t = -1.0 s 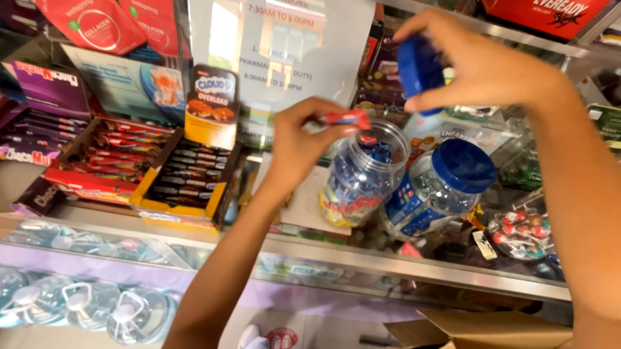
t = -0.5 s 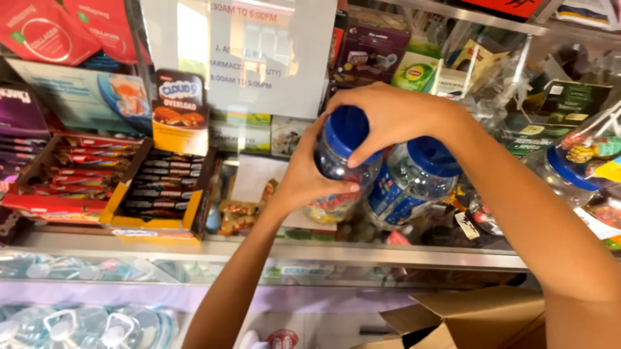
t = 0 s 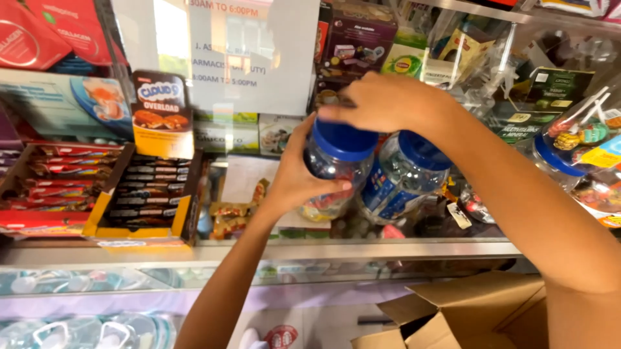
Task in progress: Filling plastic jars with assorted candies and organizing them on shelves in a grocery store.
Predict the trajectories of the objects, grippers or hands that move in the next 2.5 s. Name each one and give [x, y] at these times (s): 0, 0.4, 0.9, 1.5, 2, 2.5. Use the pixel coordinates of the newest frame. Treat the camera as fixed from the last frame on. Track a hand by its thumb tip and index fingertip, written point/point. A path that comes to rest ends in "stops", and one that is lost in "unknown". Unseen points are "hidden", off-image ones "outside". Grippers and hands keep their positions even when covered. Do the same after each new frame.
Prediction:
blue plastic jar lid: [345, 135] [339, 131] [342, 122] [341, 114] [345, 116] [346, 118]
clear plastic candy jar with red and yellow label: [335, 174] [330, 169] [330, 155] stops
left hand: [348, 187]/[316, 113] [346, 185]/[308, 109] [347, 173]/[311, 99] [352, 164]/[314, 91] [352, 166]/[312, 92] [457, 177]/[406, 106]
right hand: [328, 127]/[345, 116] [322, 118]/[362, 112] [323, 107]/[354, 94] [337, 147]/[314, 84] [320, 127]/[348, 83] [411, 118]/[459, 111]

